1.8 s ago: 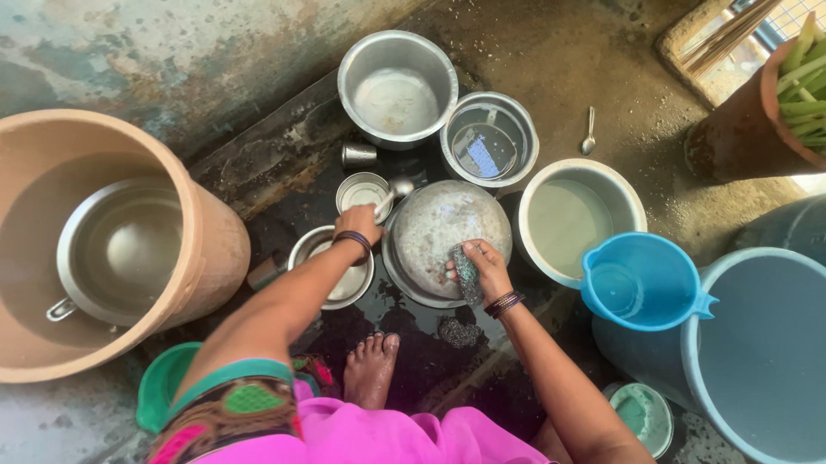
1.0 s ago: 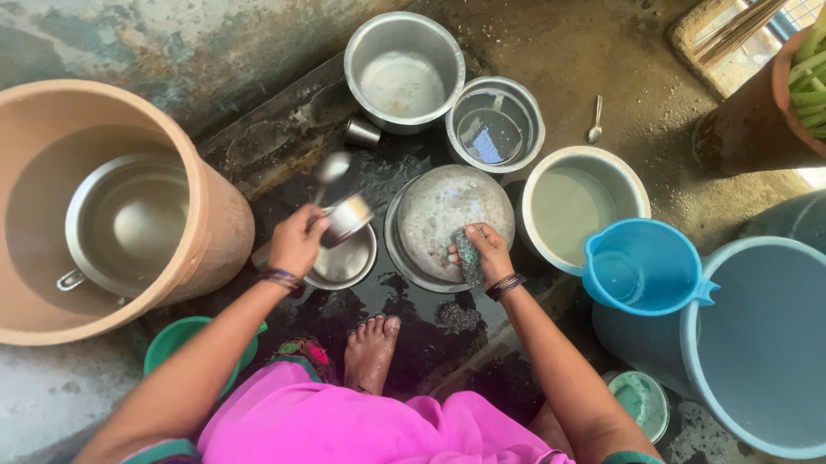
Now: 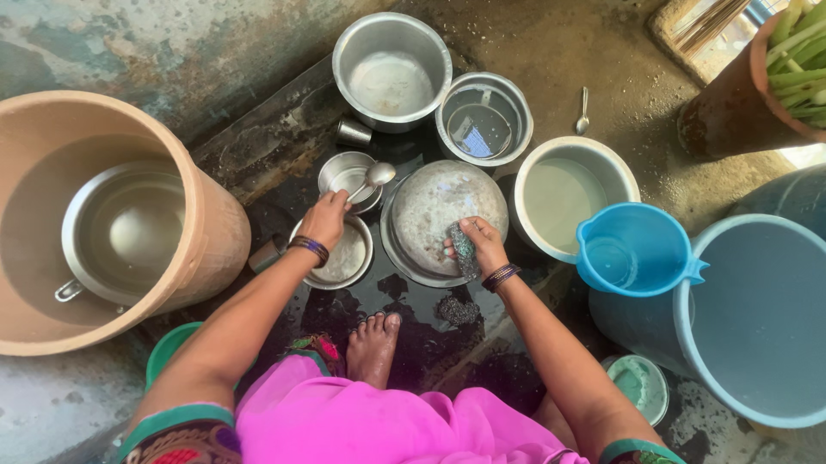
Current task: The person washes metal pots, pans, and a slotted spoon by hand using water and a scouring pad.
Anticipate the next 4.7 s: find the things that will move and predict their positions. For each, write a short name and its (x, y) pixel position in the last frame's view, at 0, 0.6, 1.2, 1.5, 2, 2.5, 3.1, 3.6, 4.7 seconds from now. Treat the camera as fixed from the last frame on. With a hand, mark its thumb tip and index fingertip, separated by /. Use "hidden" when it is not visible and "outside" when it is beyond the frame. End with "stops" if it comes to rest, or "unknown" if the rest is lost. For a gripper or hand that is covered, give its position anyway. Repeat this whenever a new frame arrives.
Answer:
steel serving spoon: (363, 188) (363, 195) (428, 229) (428, 256) (416, 255) (416, 232) stops
grey-green scouring pad: (463, 250) (476, 246) (486, 226) (452, 242) (441, 253) (451, 226) (456, 227) (474, 212) (477, 217)
left hand: (347, 204)/(345, 201) (351, 216)/(347, 211) (410, 245)/(409, 259) (414, 264)/(406, 257) (405, 256)/(396, 252) (401, 241)/(391, 240) (407, 241)/(397, 242) (415, 237)/(406, 237) (407, 240)/(400, 253)
right hand: (463, 221)/(457, 228) (483, 218)/(465, 220) (489, 216)/(484, 206) (453, 247)/(457, 215) (443, 251)/(435, 229) (434, 226)/(435, 212) (439, 224)/(437, 217) (457, 199)/(456, 200) (466, 225)/(470, 201)

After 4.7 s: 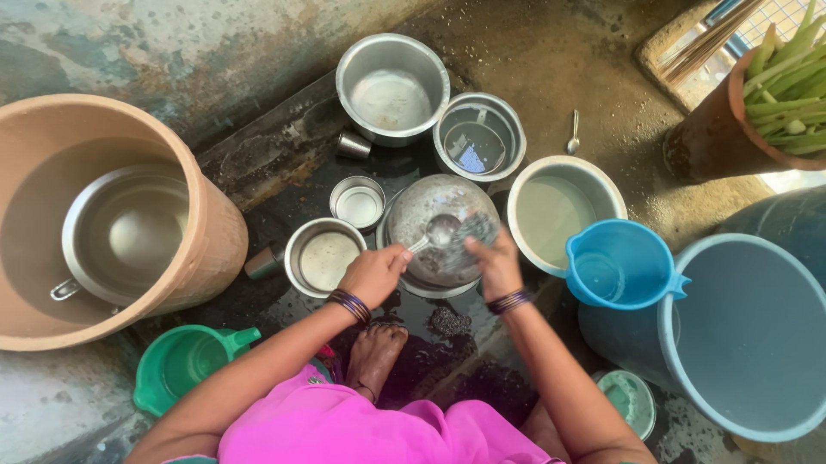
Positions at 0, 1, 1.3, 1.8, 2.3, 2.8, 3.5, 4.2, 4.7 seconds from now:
steel serving spoon: (423, 242) (414, 259) (430, 260) (426, 259) (435, 249) (413, 264) (409, 269) (418, 255) (427, 237)
grey-green scouring pad: (478, 232) (436, 245) (455, 218) (448, 234) (463, 223) (443, 266) (432, 270) (451, 250) (463, 219)
left hand: (409, 252)/(402, 264) (417, 265)/(404, 260) (416, 268)/(410, 261) (416, 269)/(408, 260) (397, 269)/(405, 258) (390, 261)/(399, 255) (400, 274)/(389, 268) (407, 267)/(395, 267) (419, 250)/(407, 249)
right hand: (467, 239)/(471, 216) (436, 229)/(448, 224) (443, 206)/(450, 213) (470, 211)/(456, 221) (459, 194)/(451, 206) (436, 267)/(433, 259) (434, 260)/(433, 259) (432, 249)/(426, 227) (456, 206)/(455, 207)

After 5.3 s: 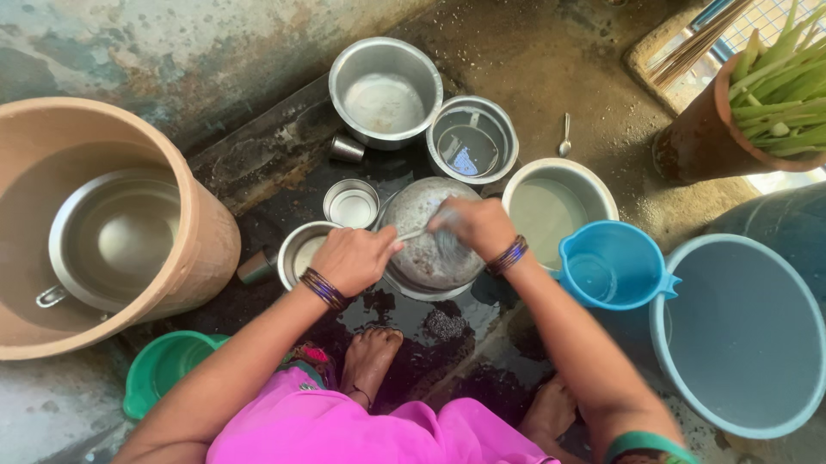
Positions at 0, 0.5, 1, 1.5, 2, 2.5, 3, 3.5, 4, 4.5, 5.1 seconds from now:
steel serving spoon: (413, 235) (397, 252) (465, 218) (462, 220) (465, 233) (459, 242) (435, 256) (420, 244) (431, 247) (423, 237) (420, 243)
grey-green scouring pad: (448, 232) (440, 222) (417, 233) (415, 232) (420, 239) (414, 245) (452, 224) (475, 223) (471, 265) (472, 206) (461, 233)
left hand: (400, 245)/(387, 244) (408, 259)/(401, 243) (401, 262)/(394, 291) (403, 266)/(397, 294) (399, 270)/(392, 295) (397, 278)/(388, 298) (398, 275)/(391, 299) (378, 269)/(379, 294) (408, 273)/(407, 241) (389, 244)/(393, 245) (390, 249)/(393, 253)
right hand: (432, 224)/(439, 216) (435, 213)/(427, 207) (394, 226)/(406, 200) (403, 222)/(411, 201) (410, 226)/(414, 208) (402, 233)/(405, 220) (444, 212)/(448, 206) (467, 207)/(464, 215) (456, 226)/(458, 231) (476, 216)/(481, 198) (469, 232)/(459, 229)

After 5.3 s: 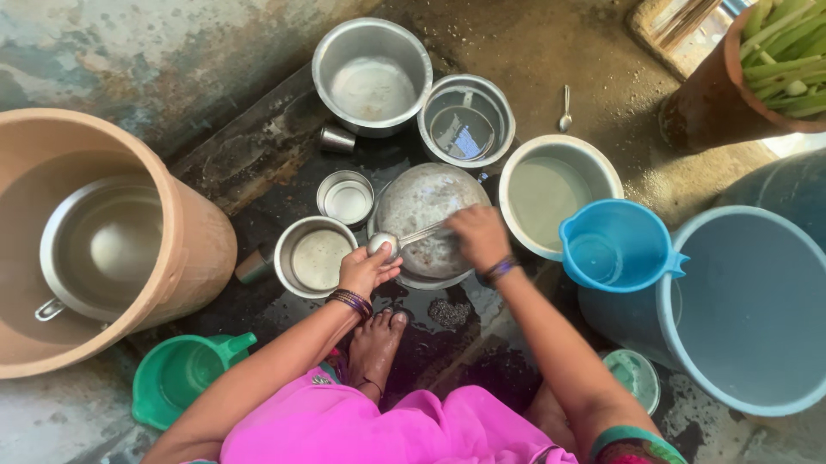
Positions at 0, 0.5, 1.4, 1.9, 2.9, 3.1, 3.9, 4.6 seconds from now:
steel serving spoon: (416, 236) (409, 242) (391, 245) (389, 245) (424, 235) (408, 237) (406, 249) (415, 250)
grey-green scouring pad: (453, 228) (426, 239) (406, 232) (423, 247) (465, 185) (443, 197) (431, 242) (421, 235)
left hand: (387, 244)/(391, 247) (386, 247)/(390, 251) (377, 226)/(384, 230) (379, 223)/(389, 230) (405, 251)/(396, 275) (397, 246)/(377, 254) (395, 259)/(379, 258) (406, 253)/(391, 286)
right hand: (465, 229)/(455, 224) (430, 236)/(423, 230) (401, 243)/(401, 220) (414, 230)/(413, 222) (470, 171)/(452, 175) (450, 194)/(433, 183) (437, 240)/(436, 227) (414, 234)/(422, 218)

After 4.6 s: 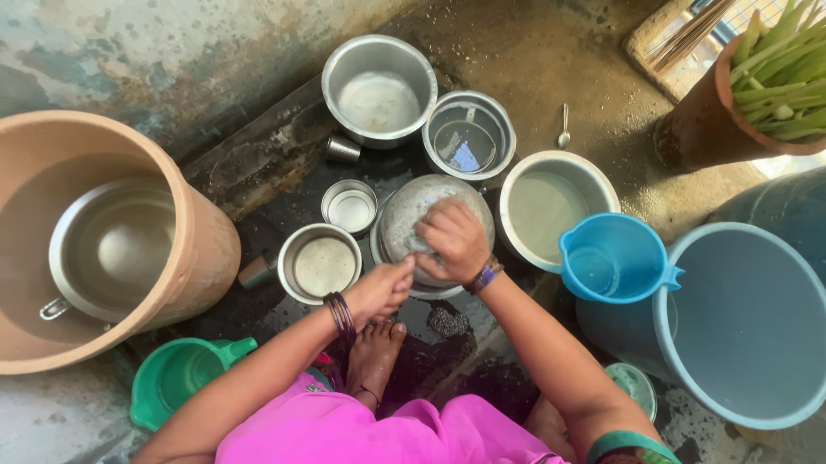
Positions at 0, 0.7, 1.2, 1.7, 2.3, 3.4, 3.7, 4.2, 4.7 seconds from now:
steel serving spoon: (416, 256) (434, 253) (404, 247) (404, 254) (406, 238) (415, 260) (419, 255) (420, 245) (450, 254)
grey-green scouring pad: (423, 241) (460, 205) (439, 238) (438, 243) (479, 224) (424, 230) (452, 222) (438, 228) (422, 246)
left hand: (407, 259)/(391, 291) (413, 269)/(402, 290) (397, 254)/(373, 255) (393, 263)/(372, 267) (392, 255)/(372, 279) (410, 265)/(391, 297) (404, 263)/(388, 270) (412, 261)/(408, 247) (405, 259)/(390, 263)
right hand: (416, 239)/(424, 225) (444, 200)/(440, 198) (438, 231)/(435, 219) (428, 254)/(430, 243) (465, 209)/(460, 212) (419, 217)/(422, 208) (442, 212)/(436, 201) (440, 200)/(442, 195) (419, 256)/(413, 228)

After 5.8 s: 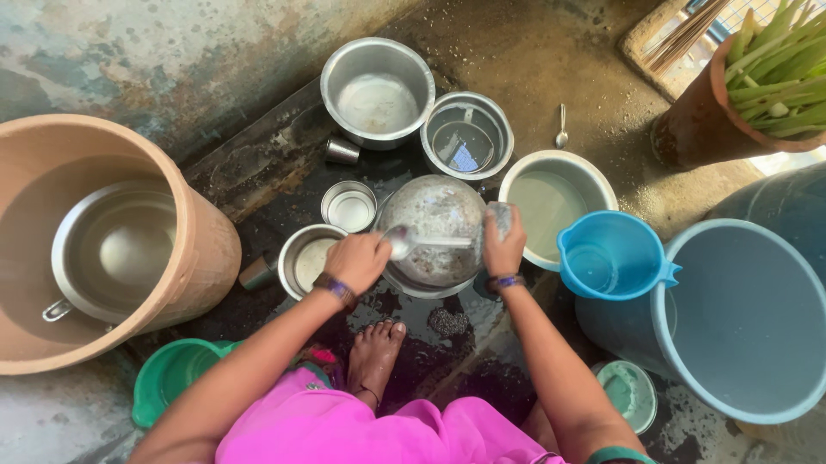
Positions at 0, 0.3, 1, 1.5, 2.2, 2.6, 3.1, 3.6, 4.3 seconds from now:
steel serving spoon: (427, 241) (427, 211) stops
small steel bowl: (348, 208) (348, 208) (347, 205) (320, 172) (439, 247) (439, 254) (436, 256) (426, 265) (425, 247)
grey-green scouring pad: (498, 218) (488, 219) (489, 221) (479, 248) (440, 207) (451, 216) (446, 217) (438, 229) (447, 212)
left hand: (386, 238)/(379, 247) (387, 221)/(383, 214) (368, 237)/(355, 230) (294, 177)/(297, 175) (427, 266)/(432, 252) (425, 263)/(431, 263) (413, 261)/(423, 259) (419, 265)/(424, 264) (411, 252)/(420, 257)
right hand: (489, 211)/(496, 204) (490, 203)/(501, 201) (476, 215)/(498, 199) (474, 230)/(483, 219) (444, 201)/(431, 194) (435, 211)/(430, 212) (442, 197)/(434, 205) (418, 222)/(420, 224) (445, 197)/(438, 204)

